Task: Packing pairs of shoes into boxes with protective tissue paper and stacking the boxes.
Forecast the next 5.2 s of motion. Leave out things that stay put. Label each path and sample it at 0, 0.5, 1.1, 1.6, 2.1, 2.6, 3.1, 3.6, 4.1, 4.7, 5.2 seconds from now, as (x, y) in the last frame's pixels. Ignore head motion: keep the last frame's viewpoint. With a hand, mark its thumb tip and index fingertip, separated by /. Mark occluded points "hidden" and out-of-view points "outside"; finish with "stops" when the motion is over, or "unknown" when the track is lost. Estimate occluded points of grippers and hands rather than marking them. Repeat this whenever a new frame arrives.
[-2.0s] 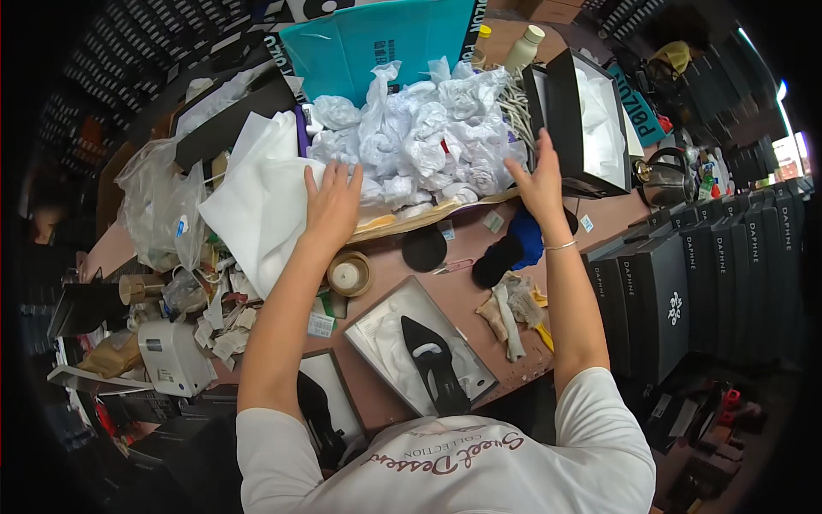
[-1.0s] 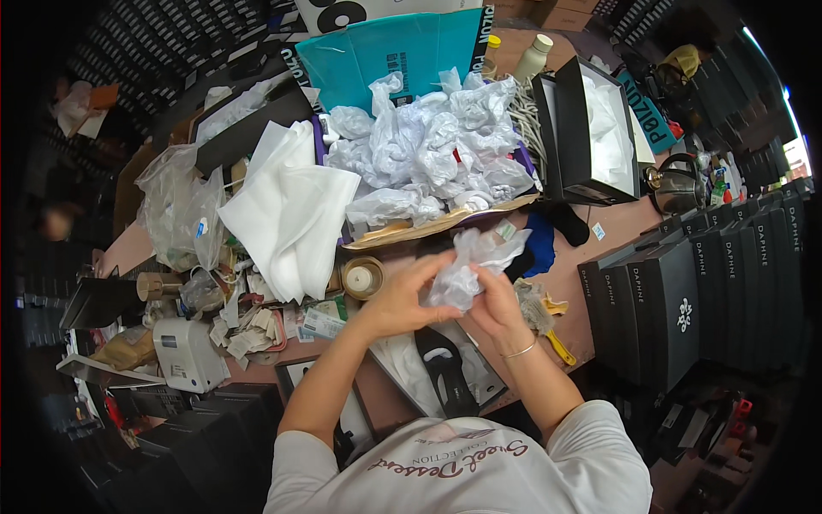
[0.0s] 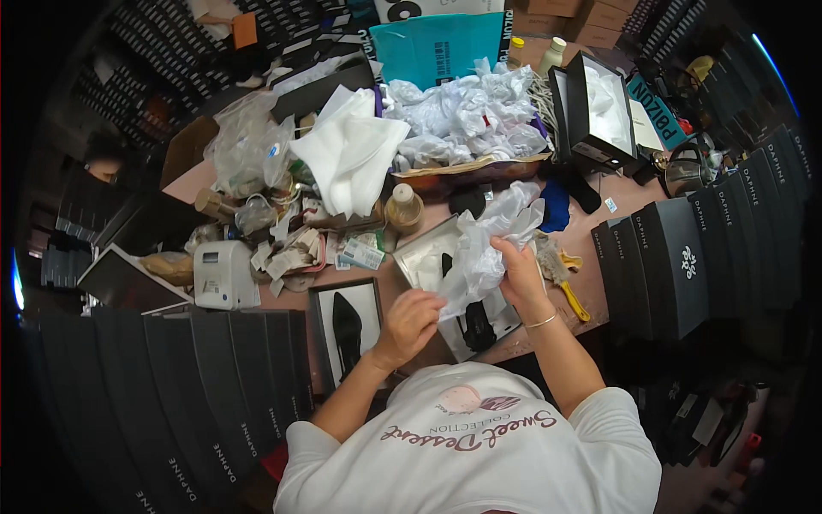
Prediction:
white tissue paper sheet: (488, 248) (440, 307) (412, 328) (434, 322) (416, 318) (431, 315) (446, 324) (463, 300) (451, 310) (443, 324) (431, 322)
left hand: (432, 322)/(432, 317) (411, 322)/(417, 316) (367, 316)/(377, 309) (416, 333)/(423, 313) (387, 316)/(398, 310) (465, 368)/(425, 316) (424, 347)/(430, 324) (425, 372)/(430, 361) (439, 375)/(439, 354) (410, 346)/(432, 310) (433, 331)/(436, 312)
right hand: (491, 240)/(486, 231) (453, 301)/(447, 292) (455, 346)/(446, 342) (471, 325)/(465, 318) (473, 344)/(482, 295) (446, 310)/(442, 305) (464, 318)/(449, 299) (471, 287)/(473, 266) (469, 301)/(474, 278) (460, 321)/(450, 303) (471, 345)/(444, 331)

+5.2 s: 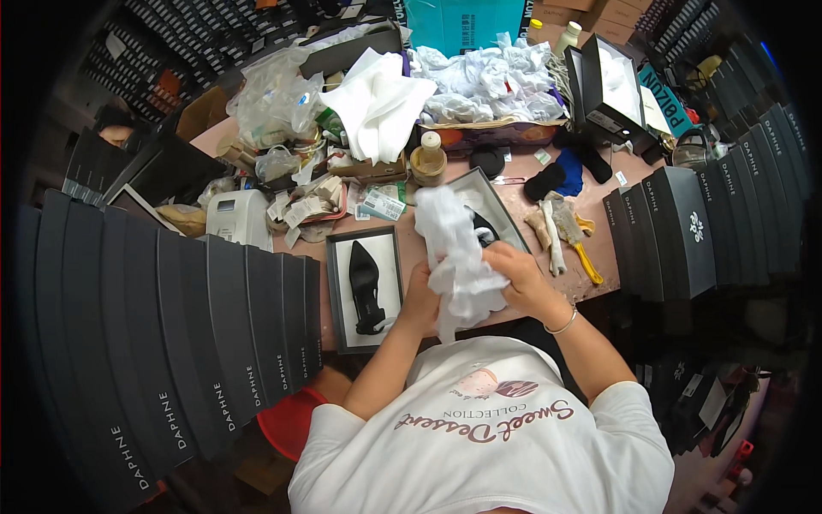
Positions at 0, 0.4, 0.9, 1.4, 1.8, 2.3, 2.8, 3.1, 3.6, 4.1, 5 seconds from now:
white tissue paper sheet: (457, 257) (476, 294) (465, 284) (454, 307) (444, 305) (435, 297) (459, 293) (444, 301) (448, 293) (457, 294) (448, 331)
left hand: (458, 268)/(461, 251) (457, 266)/(469, 252) (440, 313)/(439, 297) (441, 324)/(444, 268) (448, 293)/(450, 284) (417, 287)/(423, 270) (456, 300)/(458, 282) (440, 293)/(444, 273) (437, 295)/(445, 269) (444, 299)/(456, 286) (374, 301)/(376, 295)
right hand: (496, 282)/(472, 262) (475, 301)/(463, 267) (480, 267)/(478, 260) (462, 293)/(460, 282) (470, 309)/(449, 287) (509, 306)/(494, 293) (475, 298)/(473, 277) (473, 318)/(458, 289) (476, 292)/(461, 276) (466, 291)/(451, 271) (453, 338)/(444, 318)

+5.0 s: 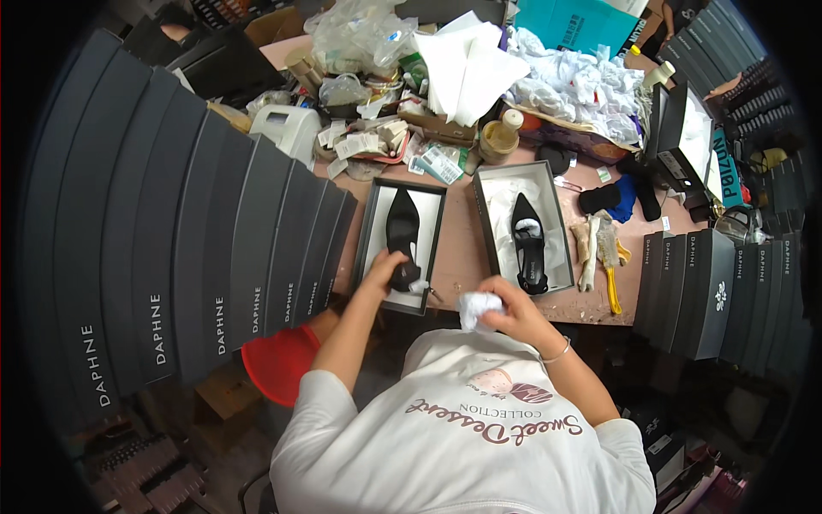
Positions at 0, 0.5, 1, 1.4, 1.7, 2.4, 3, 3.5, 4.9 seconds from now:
white tissue paper sheet: (479, 308) (457, 256) (511, 265) (529, 258) (552, 269) hidden hidden (501, 241) (521, 284)
black pointed high-heel shoe: (403, 236) (460, 273) (508, 284) (526, 285) (549, 290) (528, 265) (512, 277) (481, 283) (506, 314)
yellow-handled brush: (610, 276) (610, 276) (610, 276) (610, 276) (605, 276) (627, 232) (616, 219) (564, 231) (557, 201)
left hand: (404, 256)/(407, 251) (465, 299)/(467, 277) (494, 315)/(493, 282) (520, 279)/(530, 291) (547, 288)/(545, 300) (535, 278)/(524, 262) (509, 294)/(505, 273) (487, 270)/(497, 282) (521, 288)/(523, 234)
right hand: (482, 317)/(479, 295) (458, 278)/(458, 265) (502, 273)/(530, 213) (520, 257)/(546, 228) (602, 285)/(614, 276) (625, 259)/(632, 246) (624, 267)/(624, 241) (583, 259)/(587, 238) (534, 239)/(521, 235)

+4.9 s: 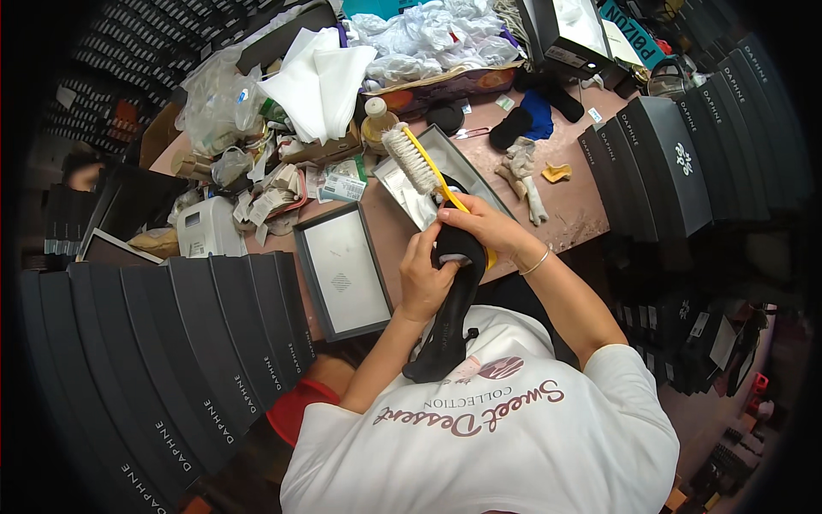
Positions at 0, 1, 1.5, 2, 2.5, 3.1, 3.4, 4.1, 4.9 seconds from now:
black pointed high-heel shoe: (451, 298) (412, 251) (426, 325) (391, 236) (434, 224) (403, 229) (368, 240) (407, 308) (349, 266)
yellow-handled brush: (428, 172) (422, 119) (285, 388) (578, 150) (577, 170) stops
black oblong sponge pad: (510, 128) (510, 128) (510, 128) (510, 128) (507, 132) (450, 225) (436, 226) (434, 241) (432, 259)
left hand: (460, 262)/(432, 213) (376, 276)/(440, 290) (413, 279)/(444, 300) (402, 234)/(427, 241) (412, 231)/(419, 223) (404, 228)/(404, 212) (360, 234)/(373, 225) (352, 260)/(369, 250) (350, 253)/(363, 247)
right hand: (441, 214)/(431, 215) (457, 196)/(442, 179) (346, 356)/(337, 331) (573, 179)/(575, 179) (529, 137)/(506, 120) (473, 254)/(452, 243) (472, 258)/(447, 242) (400, 315)/(394, 311) (438, 261)/(423, 253)

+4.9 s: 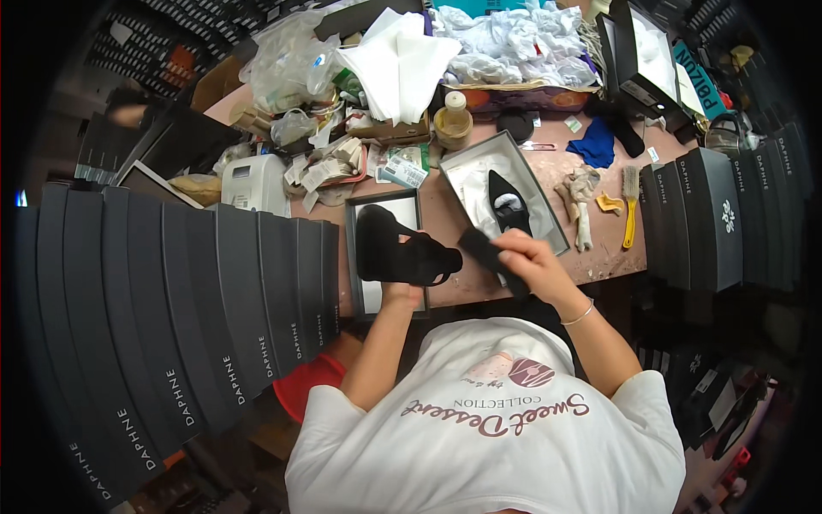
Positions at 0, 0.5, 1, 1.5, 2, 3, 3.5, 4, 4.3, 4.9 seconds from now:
white tissue paper sheet: hidden hidden (373, 227) hidden hidden (382, 179) (382, 179) hidden hidden hidden
black pointed high-heel shoe: (402, 251) (450, 274) (393, 240) (451, 266) (427, 284) (395, 197) stops
black pointed high-heel shoe: (509, 208) (509, 208) (509, 208) (509, 208) (509, 208) (456, 272) (449, 275) (426, 274) (490, 283) (423, 274)
black oblong sponge pad: (492, 260) (524, 245) (552, 233) (494, 253) (441, 271) (519, 281) (528, 267) (543, 250) (531, 262) (511, 280)
left hand: (402, 238)/(416, 235) (414, 235)/(431, 231) (415, 238)/(433, 238) (427, 272)/(435, 255) (424, 259)/(434, 252) (488, 277)/(520, 279) (480, 263)/(494, 262) (428, 241)/(456, 247) (458, 256)/(464, 246) (418, 236)/(443, 237)
right hand: (492, 263)/(478, 253) (449, 264)/(443, 267) (552, 234)/(548, 222) (461, 299)/(452, 290) (453, 298)/(443, 287) (521, 305)/(516, 263) (526, 290)/(528, 256) (545, 281)/(540, 256) (480, 293)/(476, 284) (519, 298)/(518, 294)

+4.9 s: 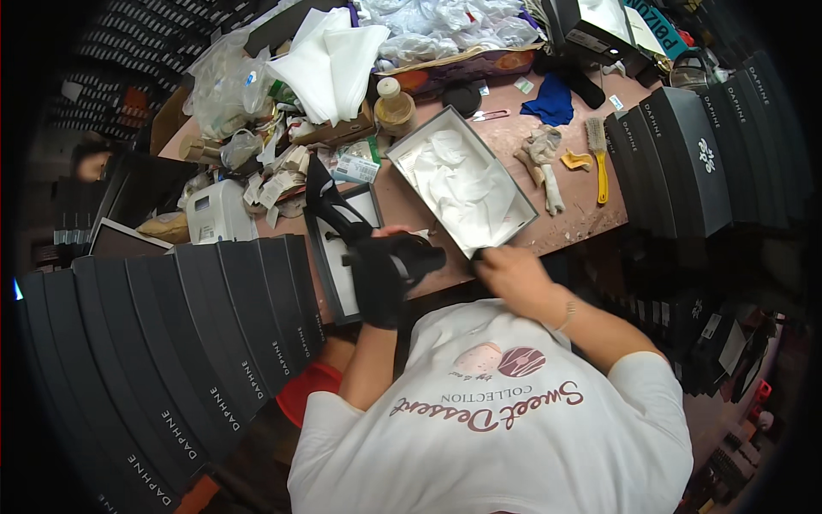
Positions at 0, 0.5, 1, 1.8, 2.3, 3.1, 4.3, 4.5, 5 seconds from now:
black pointed high-heel shoe: (390, 270) (336, 233) (423, 210) (473, 203) (471, 202) (470, 200) (473, 197) (473, 195) (468, 200)
black oblong sponge pad: (480, 261) (537, 193) (516, 166) stops
left hand: (374, 234)/(400, 230) (382, 213)/(398, 212) (461, 214)/(497, 223) (475, 260)/(470, 245) (481, 274)/(481, 264) (463, 249)/(463, 246) (474, 248)/(474, 231) stops
right hand: (491, 279)/(489, 274) (537, 215)/(541, 188) (483, 252)/(475, 215) (510, 248)/(517, 244) (483, 265)/(477, 267) (483, 238)/(481, 231) (485, 251)/(493, 230) (488, 249)/(497, 231) (514, 223)/(509, 213)

